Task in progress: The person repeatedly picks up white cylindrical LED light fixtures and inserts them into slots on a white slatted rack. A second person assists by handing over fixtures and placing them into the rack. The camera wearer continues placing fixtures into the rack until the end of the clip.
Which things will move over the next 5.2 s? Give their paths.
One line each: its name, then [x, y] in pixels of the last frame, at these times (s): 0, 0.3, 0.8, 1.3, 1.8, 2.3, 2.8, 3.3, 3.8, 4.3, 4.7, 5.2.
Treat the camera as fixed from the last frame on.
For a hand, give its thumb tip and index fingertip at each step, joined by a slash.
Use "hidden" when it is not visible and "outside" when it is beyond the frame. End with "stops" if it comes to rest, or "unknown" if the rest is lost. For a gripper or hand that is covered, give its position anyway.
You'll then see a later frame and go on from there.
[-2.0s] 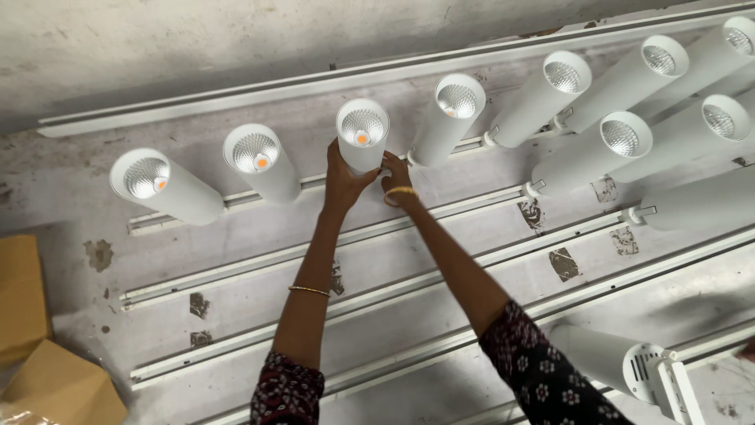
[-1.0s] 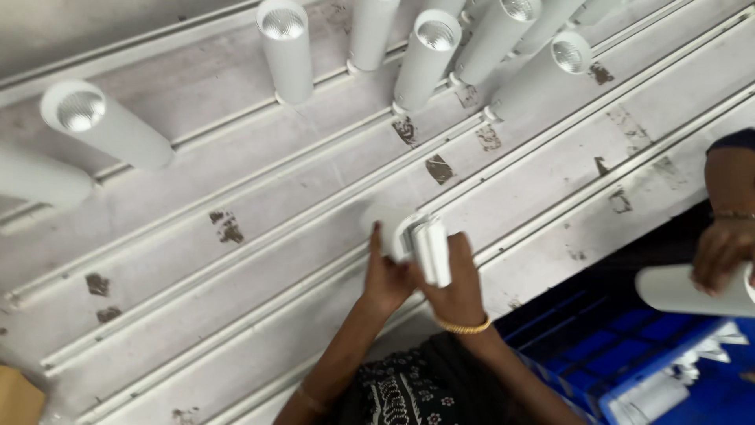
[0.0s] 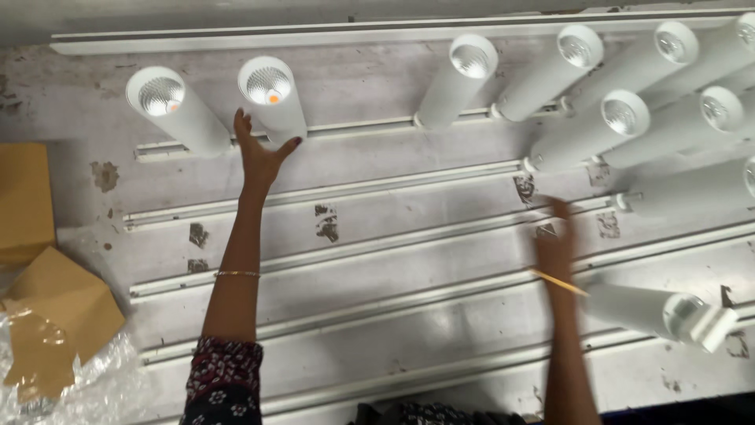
white cylindrical LED fixture: [274, 100] [273, 97] [277, 102] [262, 88] [427, 224] [641, 303] [652, 287] hidden hidden hidden hidden hidden
white cylindrical LED fixture: [177, 112] [177, 112] [177, 112] [177, 112] [177, 112] [177, 112] [177, 112] [177, 115] [177, 119] [165, 111] [209, 95] [372, 233]
left hand: [303, 133]/[238, 97] [311, 123]/[262, 90] [312, 127]/[261, 94] [299, 112]/[247, 74] [405, 220]/[427, 220] [449, 263]/[457, 255] [216, 208]/[201, 201] [223, 124]/[160, 107] [223, 134]/[165, 119] [204, 125]/[144, 108] [238, 122]/[181, 92] [347, 230]/[346, 224]
right hand: [527, 223]/[552, 204] [309, 152]/[314, 118] [303, 120]/[301, 121] [332, 167]/[332, 161] [451, 268]/[483, 237] [656, 298]/[686, 320] [658, 257]/[680, 257] [222, 154]/[224, 126] [229, 135]/[230, 138] [392, 259]/[387, 257] [501, 289]/[500, 280] [424, 310]/[452, 257]

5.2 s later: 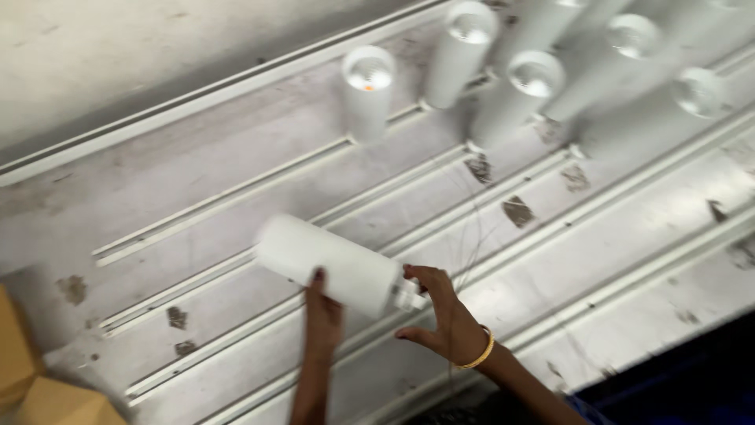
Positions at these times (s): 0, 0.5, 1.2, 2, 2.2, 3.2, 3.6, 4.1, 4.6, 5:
white cylindrical LED fixture: [336, 267] [612, 255] [705, 245] hidden hidden hidden hidden hidden hidden hidden
white cylindrical LED fixture: [517, 100] [517, 100] [517, 100] [483, 99] [479, 99] [633, 225] [725, 211] [730, 212] hidden hidden
left hand: [317, 267]/[318, 260] [523, 302]/[525, 297] [446, 231]/[432, 221] [507, 124]/[469, 91] [508, 124]/[469, 91] [580, 211]/[583, 228] [628, 154]/[582, 112] [643, 147]/[619, 92] stops
right hand: [405, 330]/[416, 269] [622, 246]/[659, 234] [631, 211]/[673, 190] [490, 170]/[494, 127] [485, 164]/[484, 123] [680, 239]/[690, 234] [726, 197]/outside [620, 149]/[600, 138] [623, 146]/[624, 138] [633, 142]/[637, 127]

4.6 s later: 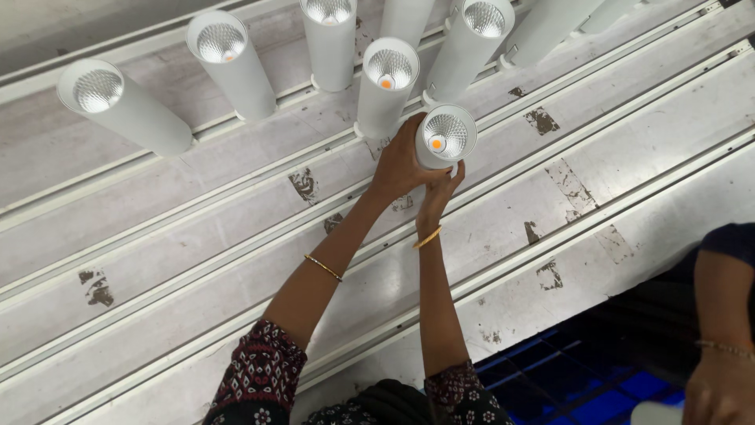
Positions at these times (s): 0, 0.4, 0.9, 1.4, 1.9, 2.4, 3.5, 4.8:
white cylindrical LED fixture: [445, 137] [445, 137] [436, 131] [439, 138] [440, 135] [495, 186] [627, 270] hidden
white cylindrical LED fixture: [385, 86] [385, 86] [385, 86] [385, 86] [385, 86] [385, 86] [391, 74] [380, 67]
left hand: [451, 170]/[427, 114] [451, 171]/[426, 114] [442, 164]/[421, 108] [445, 172]/[420, 115] [449, 167]/[425, 108] [475, 171]/[465, 152] [403, 117]/[377, 60] [405, 110]/[377, 53]
right hand: [451, 164]/[463, 153] [456, 161]/[470, 143] [437, 160]/[448, 148] [431, 164]/[437, 159] [434, 144]/[439, 128] [565, 218]/[565, 207] [386, 140]/[405, 108] [399, 133]/[403, 108]

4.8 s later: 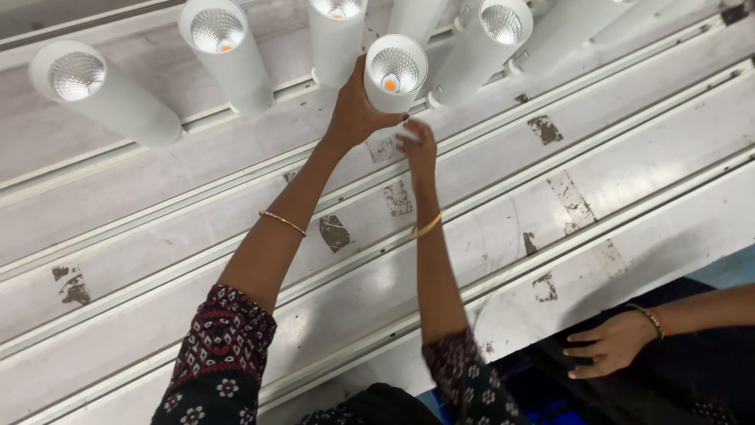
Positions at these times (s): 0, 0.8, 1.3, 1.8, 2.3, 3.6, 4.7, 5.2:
white cylindrical LED fixture: [395, 73] [515, 244] [518, 227] [518, 227] [518, 227] hidden hidden hidden
white cylindrical LED fixture: [225, 53] [225, 53] [219, 43] [224, 42] [226, 48] [220, 63] [200, 53] [240, 48]
left hand: [411, 114]/[385, 51] [445, 214]/[450, 208] [272, 73]/[191, 22] [269, 76]/[197, 30] [268, 74]/[197, 26] [263, 85]/[202, 45] [248, 69]/[178, 23] [277, 60]/[228, 23]
right hand: [401, 135]/[406, 109] [541, 235]/[582, 236] [401, 174]/[426, 146] [265, 142]/[277, 95] [268, 147]/[277, 95] [395, 244]/[389, 232] [370, 250]/[361, 245] [350, 232]/[366, 201]

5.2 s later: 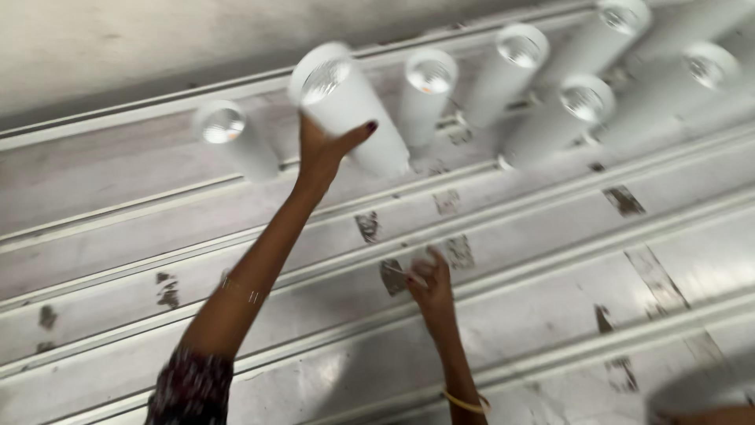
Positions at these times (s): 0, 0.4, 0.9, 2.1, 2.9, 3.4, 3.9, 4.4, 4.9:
white cylindrical LED fixture: [350, 112] [515, 326] [594, 306] [547, 295] hidden hidden hidden hidden hidden
white cylindrical LED fixture: [236, 139] [236, 139] [236, 139] [242, 140] [230, 137] [464, 283] [607, 296] [621, 300] [621, 300]
left hand: [372, 121]/[337, 91] [478, 292]/[494, 295] [300, 194]/[252, 184] [275, 157]/[222, 130] [252, 135]/[205, 108] [419, 238]/[449, 250] [453, 205]/[434, 189] [429, 123]/[400, 77] [429, 123]/[401, 79]
right hand: [410, 278]/[428, 250] [550, 349]/[582, 341] [609, 296]/[662, 315] [279, 160]/[283, 159] [415, 307]/[420, 313] [490, 303]/[531, 288] [615, 282]/[639, 273] [453, 168]/[456, 155] [421, 125]/[439, 118]

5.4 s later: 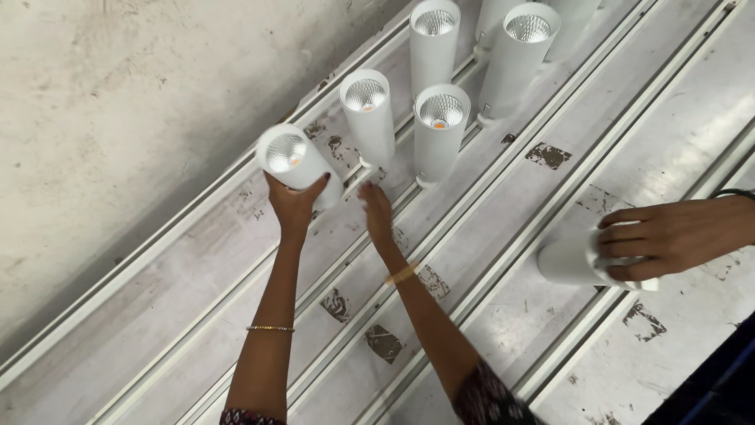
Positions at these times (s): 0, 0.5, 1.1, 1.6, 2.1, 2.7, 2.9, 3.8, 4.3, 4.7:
white cylindrical LED fixture: [298, 164] [408, 359] outside outside outside outside stops
left hand: [327, 174]/[279, 150] [350, 337]/[376, 311] outside outside/[448, 415] [446, 383]/[447, 370] [442, 301]/[425, 296] [449, 184]/[396, 181] [455, 161]/[405, 146] stops
right hand: [360, 184]/[354, 175] [440, 407]/[469, 327] outside outside outside [745, 155]/outside [471, 175]/[464, 146] [435, 150]/[422, 142] [488, 182]/[481, 156] [476, 181]/[469, 162]

